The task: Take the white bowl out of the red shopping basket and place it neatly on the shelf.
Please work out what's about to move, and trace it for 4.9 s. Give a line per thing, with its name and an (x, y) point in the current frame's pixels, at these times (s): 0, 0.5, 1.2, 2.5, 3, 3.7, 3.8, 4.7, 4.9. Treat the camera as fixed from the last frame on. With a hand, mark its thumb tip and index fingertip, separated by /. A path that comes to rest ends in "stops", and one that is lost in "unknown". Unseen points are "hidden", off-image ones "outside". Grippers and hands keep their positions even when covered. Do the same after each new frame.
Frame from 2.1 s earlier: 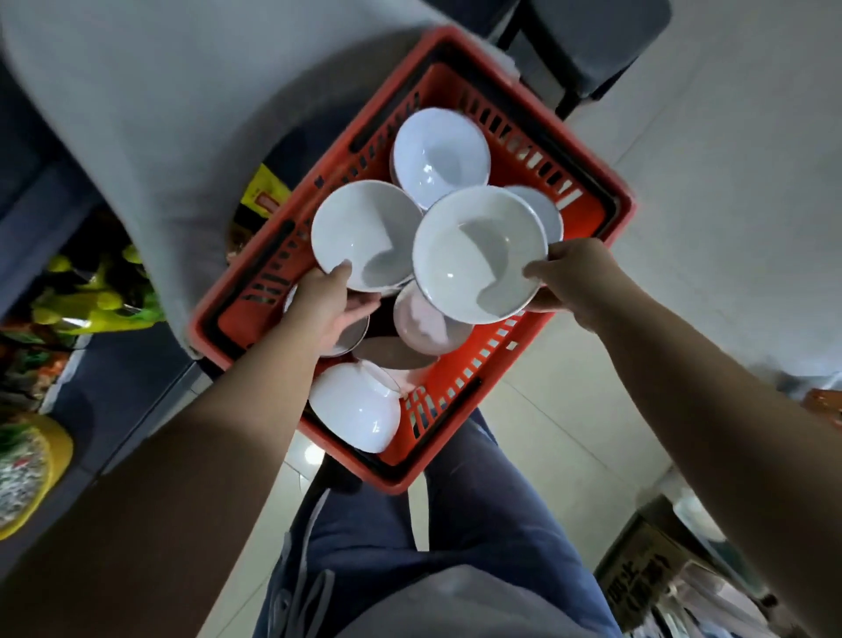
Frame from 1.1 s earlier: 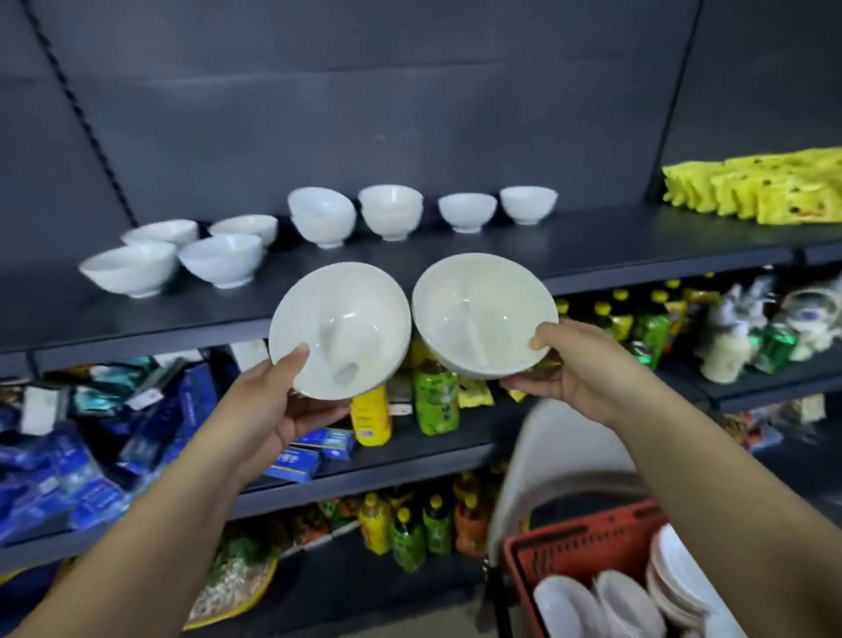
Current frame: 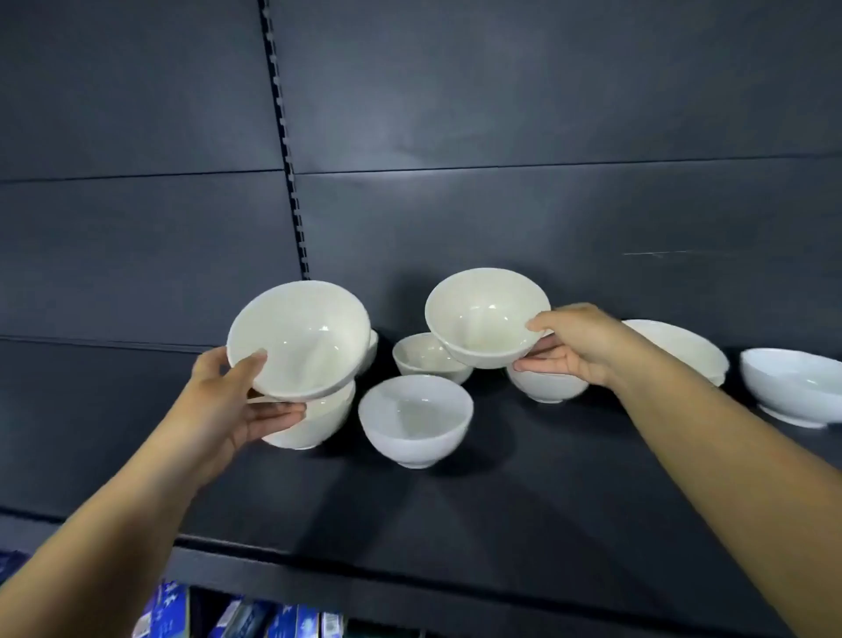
cream white bowl: (299, 341) (278, 320) (310, 326) (359, 341) (349, 336) stops
cream white bowl: (487, 317) (432, 328) (433, 343) stops
left hand: (268, 345)/(267, 340) (244, 316)/(248, 311) (274, 318)/(281, 325) (324, 325)/(328, 334) (337, 299)/(351, 295) unknown
right hand: (524, 330)/(521, 326) (461, 329)/(465, 325) (472, 345)/(465, 346) (477, 351)/(464, 363) (469, 343)/(466, 364) unknown

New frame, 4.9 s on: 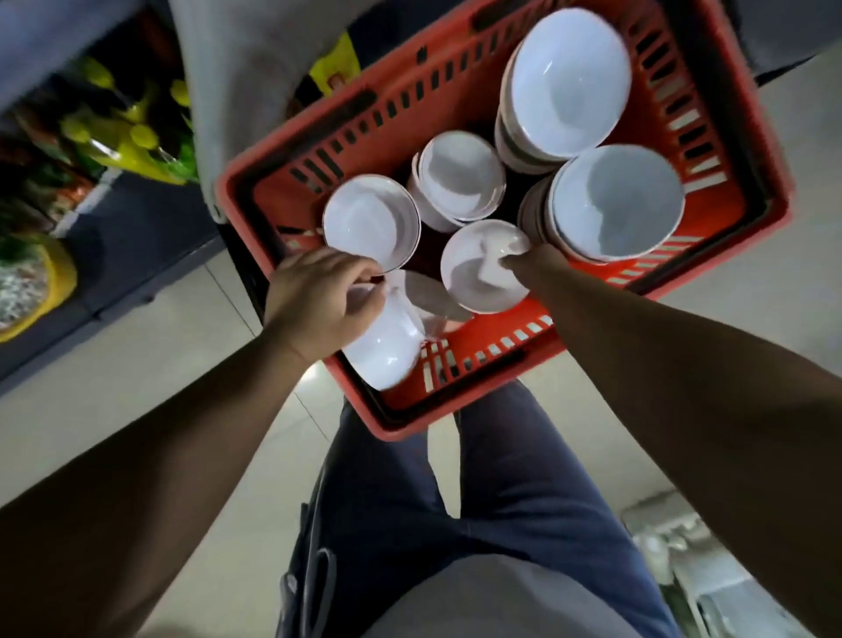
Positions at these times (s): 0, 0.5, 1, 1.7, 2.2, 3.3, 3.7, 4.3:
white bowl with dark rim line: (371, 224) (371, 224) (382, 223) (379, 203) outside hidden hidden hidden
white flared bowl: (616, 203) (510, 241) (535, 208) (549, 195) outside hidden hidden hidden
left hand: (385, 286)/(372, 287) (393, 199)/(381, 186) (382, 191)/(315, 193) (332, 196)/(307, 183) outside unknown
right hand: (500, 262)/(519, 261) (556, 244)/(554, 249) (577, 226)/(570, 239) (592, 218)/(578, 231) unknown

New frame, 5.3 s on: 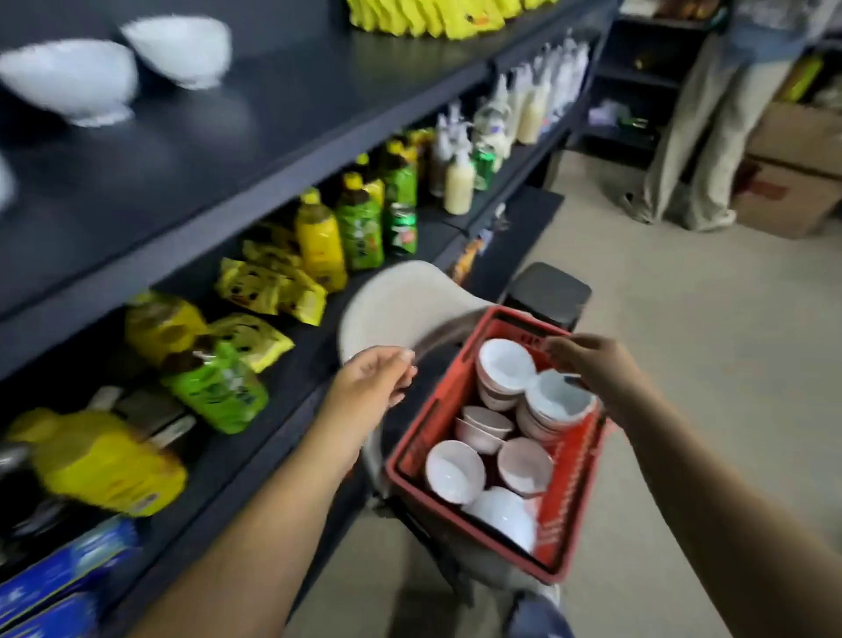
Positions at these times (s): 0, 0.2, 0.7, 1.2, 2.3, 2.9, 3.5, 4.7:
white bowl: (507, 364) (507, 364) (507, 364) (499, 363) (398, 411) hidden hidden hidden
white bowl: (559, 396) (559, 396) (559, 396) (554, 394) (496, 342) outside hidden hidden
left hand: (406, 354)/(416, 360) (493, 367)/(503, 373) (491, 360)/(475, 371) (480, 375)/(471, 367) (364, 452)/(335, 436) unknown
right hand: (543, 340)/(539, 349) (599, 361)/(603, 371) (554, 364)/(563, 368) (570, 368)/(564, 368) (526, 361)/(504, 340) outside unknown

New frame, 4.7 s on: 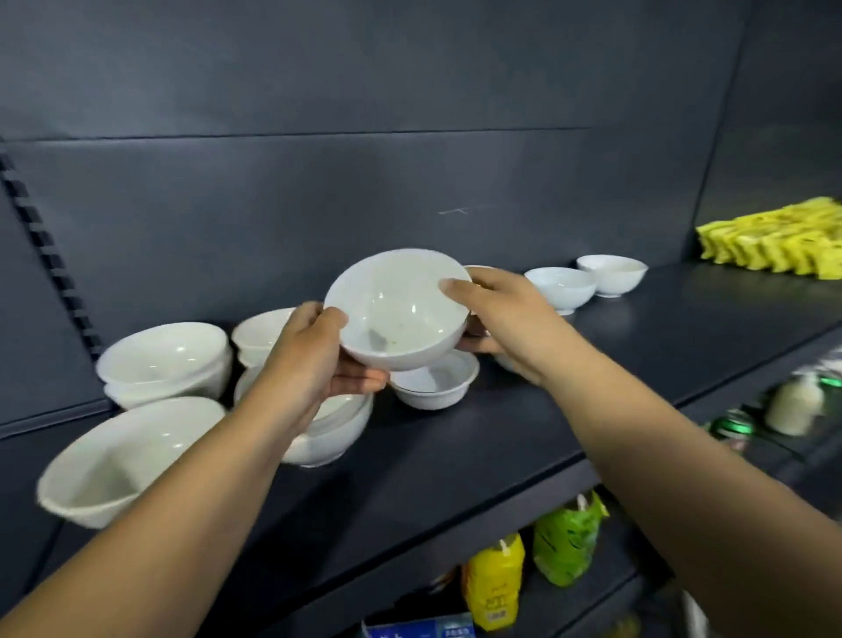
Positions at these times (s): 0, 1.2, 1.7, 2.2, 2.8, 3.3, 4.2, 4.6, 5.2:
white bowl: (399, 308) (552, 270) (562, 264) stops
left hand: (342, 312)/(354, 316) (519, 263)/(508, 270) (579, 247)/(582, 265) outside outside outside outside outside outside
right hand: (439, 279)/(428, 292) (585, 268)/(596, 271) (635, 258)/(635, 275) outside outside outside outside outside outside

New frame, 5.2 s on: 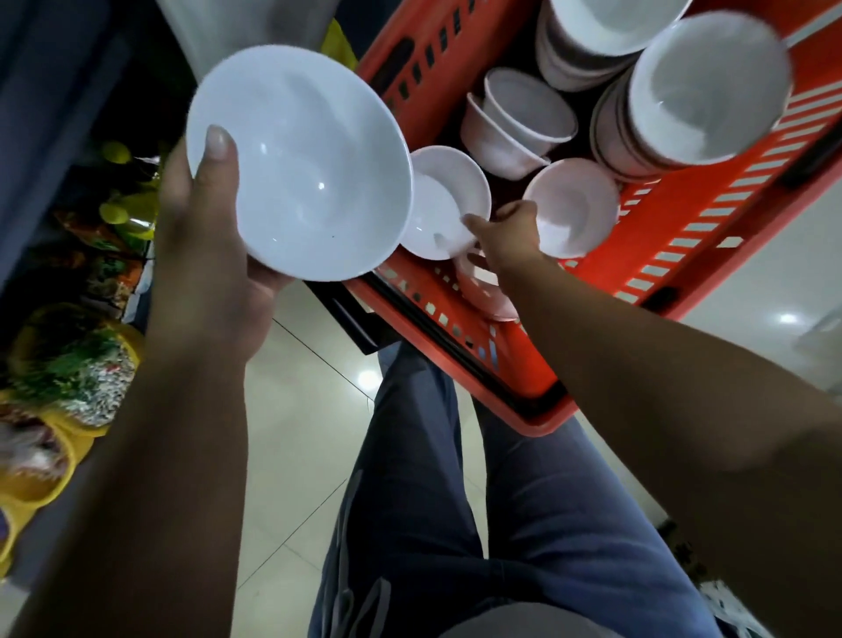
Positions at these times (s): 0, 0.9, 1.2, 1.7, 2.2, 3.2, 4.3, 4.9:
white footed bowl: (299, 163) (131, 172) hidden hidden hidden hidden hidden hidden
white flared bowl: (441, 201) (539, 19) hidden hidden hidden hidden hidden hidden
left hand: (216, 129)/(217, 101) outside unknown
right hand: (459, 215)/(488, 212) (605, 99)/(580, 79) unknown

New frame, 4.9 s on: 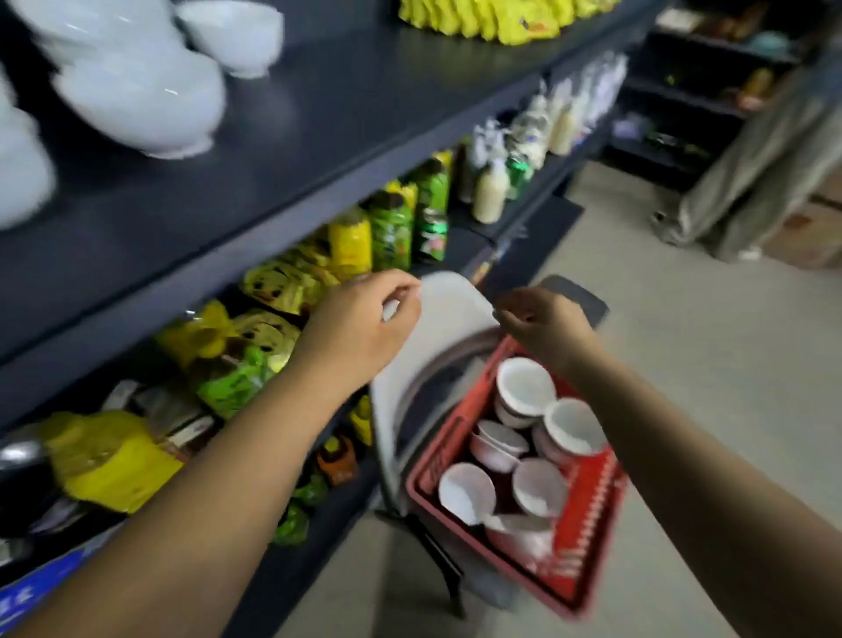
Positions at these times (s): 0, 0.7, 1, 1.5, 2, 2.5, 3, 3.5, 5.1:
cream white bowl: (525, 385) (525, 385) (523, 382) (523, 379) (482, 249) (349, 80) (304, 52) (295, 46) hidden
cream white bowl: (576, 426) (576, 426) (573, 423) (581, 404) (588, 235) (506, 56) (394, 42) (386, 29) hidden
left hand: (419, 289)/(421, 287) (516, 405)/(508, 412) (512, 387)/(500, 405) (506, 398)/(506, 392) (451, 276)/(460, 272) (293, 122)/(315, 139) (279, 86)/(279, 92) (277, 47)/(274, 89) (484, 438)/(464, 445)
right hand: (496, 311)/(490, 310) (583, 405)/(589, 398) (581, 408)/(592, 411) (609, 391)/(603, 391) (605, 252)/(594, 244) (532, 83)/(524, 83) (415, 49)/(411, 59) (399, 31)/(397, 65) (538, 403)/(535, 398)

